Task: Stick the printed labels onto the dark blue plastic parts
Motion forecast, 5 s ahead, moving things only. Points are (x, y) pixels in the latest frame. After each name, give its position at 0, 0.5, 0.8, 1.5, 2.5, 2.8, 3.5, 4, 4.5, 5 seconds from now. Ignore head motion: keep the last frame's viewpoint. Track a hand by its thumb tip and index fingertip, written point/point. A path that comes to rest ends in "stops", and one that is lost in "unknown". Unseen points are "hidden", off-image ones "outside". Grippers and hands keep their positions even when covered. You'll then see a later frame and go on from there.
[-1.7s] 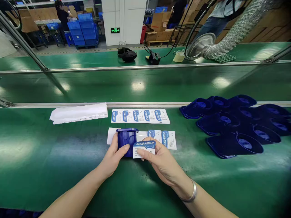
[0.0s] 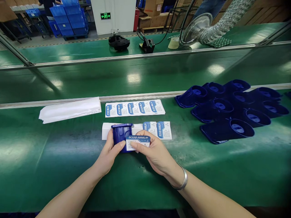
dark blue plastic part: (122, 138) (122, 137) (122, 137) (123, 138) (120, 137) (117, 136) (125, 145) (119, 138) (132, 146) (134, 145)
blue and white printed label: (138, 143) (138, 143) (138, 142) (138, 141) (136, 137) (129, 136) (128, 151) (120, 142) (130, 147) (131, 147)
left hand: (123, 139)/(118, 124) (129, 144)/(121, 125) (129, 144)/(122, 125) (130, 145)/(120, 123) (131, 146)/(115, 124) (122, 137)/(116, 124) (123, 152)/(120, 133) (113, 137)/(125, 130) (124, 135)/(139, 144) unknown
right hand: (132, 143)/(136, 140) (132, 143)/(135, 140) (132, 143)/(135, 140) (133, 143)/(135, 139) (135, 136)/(135, 137) (140, 133)/(139, 130) (140, 137)/(146, 150) (146, 124)/(141, 122) (143, 128)/(131, 125) (143, 129)/(139, 122)

